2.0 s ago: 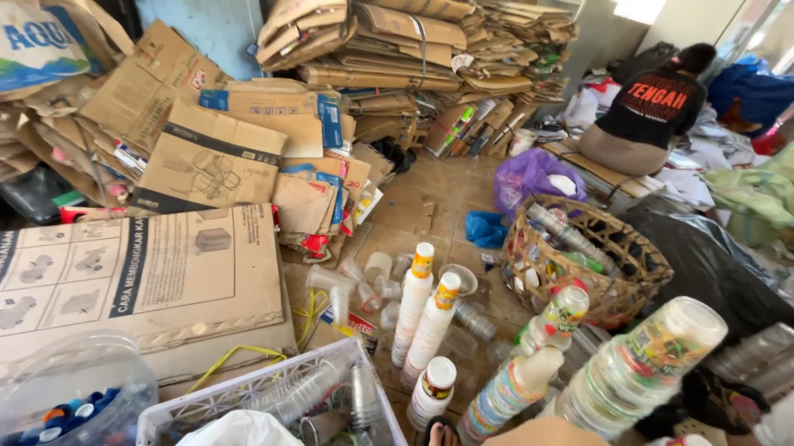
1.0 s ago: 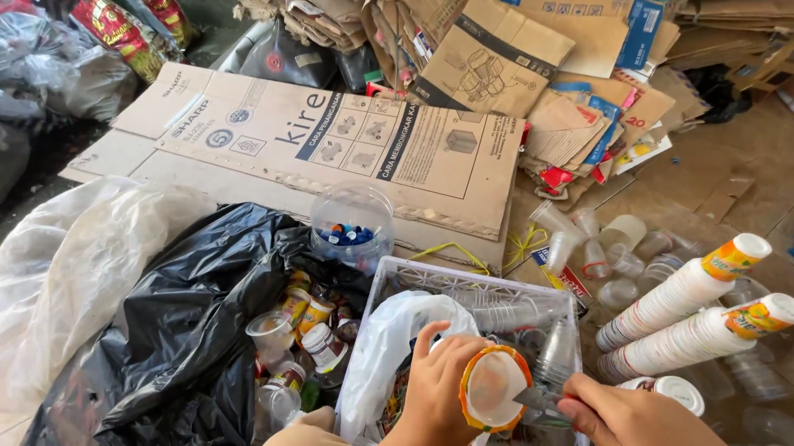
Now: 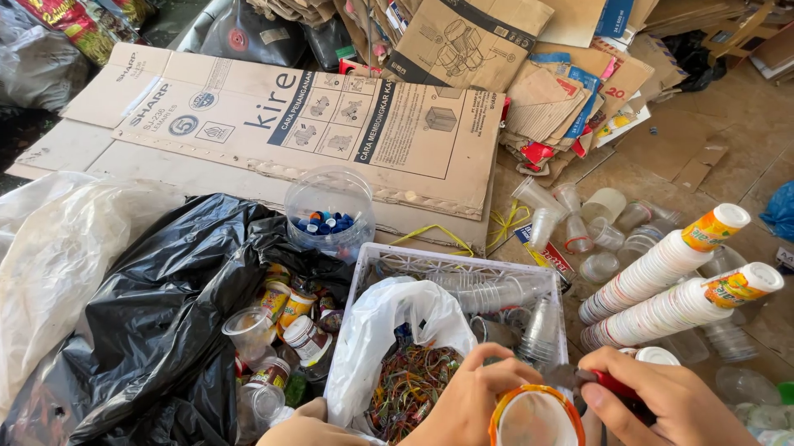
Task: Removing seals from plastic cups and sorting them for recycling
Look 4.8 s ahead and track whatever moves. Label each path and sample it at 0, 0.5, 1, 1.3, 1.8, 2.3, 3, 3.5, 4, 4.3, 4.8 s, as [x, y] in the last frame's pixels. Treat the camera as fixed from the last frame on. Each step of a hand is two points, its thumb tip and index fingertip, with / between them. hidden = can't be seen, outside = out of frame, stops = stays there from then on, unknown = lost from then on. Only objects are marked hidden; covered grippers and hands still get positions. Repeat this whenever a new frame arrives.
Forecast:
orange and white plastic cup: [536, 421] [513, 429] [512, 429] [512, 427] [510, 422] [512, 424] [516, 424] [515, 423] [518, 423] [516, 422] [513, 419]
red utility knife: [602, 384] [605, 431] [607, 437] [598, 440] [595, 432] [600, 424] [601, 417] [600, 416] [592, 414] [594, 409] [591, 406]
left hand: [523, 413]/[537, 397] outside/[520, 420] outside/[518, 415] outside/[517, 413] outside/[516, 397] outside/[520, 400] outside/[517, 392] outside/[516, 388] outside/[519, 393] outside/[515, 390] outside/[512, 386]
right hand: [598, 400]/[585, 381] [580, 436]/[609, 430] [590, 445]/[615, 439] [587, 445]/[614, 439] [591, 436]/[608, 433] [585, 429]/[606, 425] [582, 426]/[608, 422] [580, 426]/[603, 427] [570, 424]/[595, 424] [574, 420]/[601, 423] [569, 415]/[597, 419]

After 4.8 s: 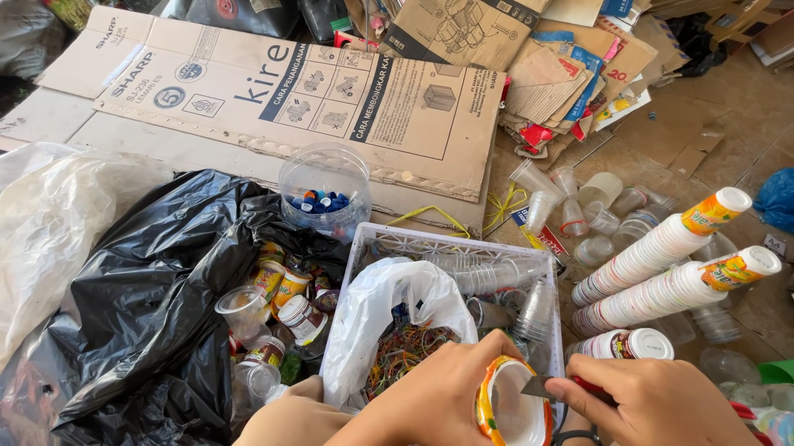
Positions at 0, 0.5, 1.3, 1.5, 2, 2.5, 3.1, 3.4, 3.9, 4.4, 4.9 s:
orange and white plastic cup: [514, 403] [496, 394] [500, 395] [509, 400] [508, 396] [515, 399] [511, 400] [510, 399] [508, 385] [502, 380] [499, 378]
red utility knife: [587, 388] [584, 382] [582, 381] [579, 389] [583, 384] [587, 386] [585, 381] [588, 382] [581, 371] stops
left hand: [501, 442]/[513, 370] [492, 439]/[494, 359] [499, 435]/[496, 357] [503, 437]/[504, 361] [502, 433]/[505, 358] [504, 435]/[512, 358] [501, 438]/[509, 358] [502, 437]/[506, 360] [515, 420]/[503, 343] [509, 415]/[498, 342] [510, 405]/[494, 337]
right hand: [565, 396]/[592, 400] [563, 392]/[588, 398] [564, 392]/[589, 398] [555, 404]/[582, 404] [562, 393]/[587, 399] [565, 395]/[589, 401] [563, 390]/[588, 396] [566, 391]/[590, 399] [560, 382]/[581, 386] [551, 377]/[576, 387] [555, 374]/[581, 388]

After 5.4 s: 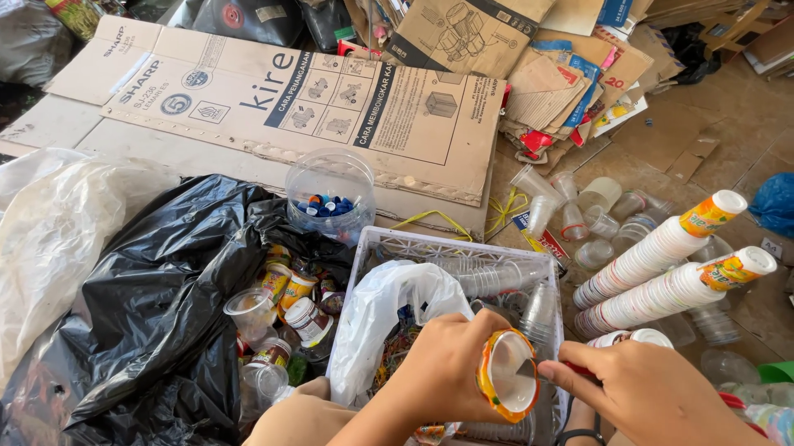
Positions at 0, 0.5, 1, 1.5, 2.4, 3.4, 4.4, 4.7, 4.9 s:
orange and white plastic cup: [509, 374] [498, 369] [471, 355] [477, 342] [431, 318] [429, 311] [475, 364] [521, 408] [533, 414]
red utility knife: [576, 369] [561, 366] [540, 353] [554, 334] [537, 332] [505, 333] [566, 337] [590, 366] [601, 373]
left hand: [520, 399]/[505, 337] [512, 387]/[493, 329] [491, 369]/[468, 316] [502, 364]/[464, 309] [449, 339]/[416, 296] [447, 334]/[412, 291] [512, 381]/[462, 312] [534, 406]/[507, 361] [538, 404]/[526, 381]
right hand: [551, 378]/[574, 389] [534, 372]/[569, 388] [516, 348]/[547, 371] [507, 340]/[561, 354] [501, 343]/[559, 356] [499, 365]/[512, 350] [523, 339]/[535, 341] [559, 388]/[546, 384] [563, 400]/[552, 392]

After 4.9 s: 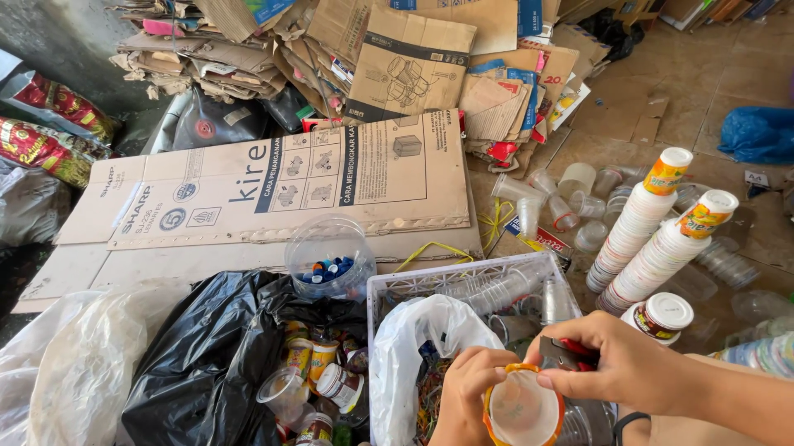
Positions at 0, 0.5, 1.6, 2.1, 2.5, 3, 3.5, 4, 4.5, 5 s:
orange and white plastic cup: [524, 406] [534, 409] [516, 335] [500, 297] [416, 287] [442, 305] [529, 353] [483, 366] [454, 356] [455, 358]
red utility knife: [573, 351] [569, 352] [581, 317] [590, 336] [588, 338] [587, 322] [593, 349] [572, 343] [564, 366] [561, 372]
left hand: [526, 396]/[503, 376] [520, 386]/[516, 371] [506, 369]/[492, 373] [481, 350]/[475, 348] [409, 327]/[417, 331] [455, 342]/[452, 350] [481, 372]/[505, 377] [478, 378]/[491, 351] [449, 366]/[457, 326] [448, 368]/[458, 323]
right hand: [548, 386]/[539, 381] [548, 382]/[558, 383] [553, 335]/[554, 341] [562, 360]/[548, 344] [564, 360]/[547, 339] [556, 337]/[544, 325] [561, 375]/[562, 365] [553, 357]/[538, 339] [541, 375]/[536, 377] [544, 383]/[540, 386]

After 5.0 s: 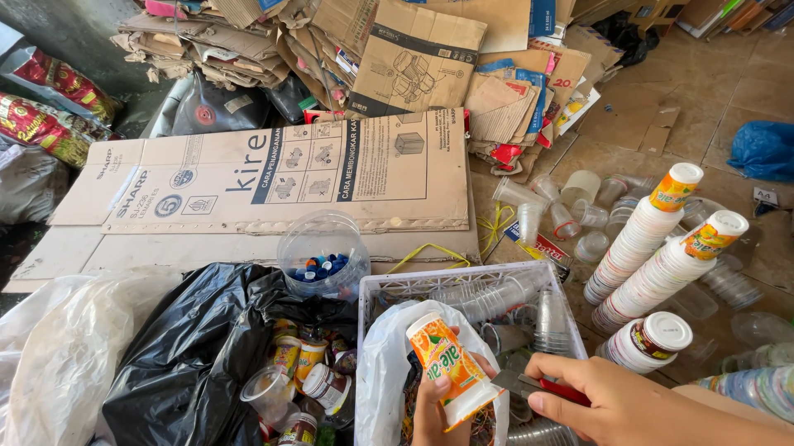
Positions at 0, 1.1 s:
red utility knife: [561, 393] [561, 417]
left hand: [443, 380]/[455, 332] [455, 389]/[416, 339]

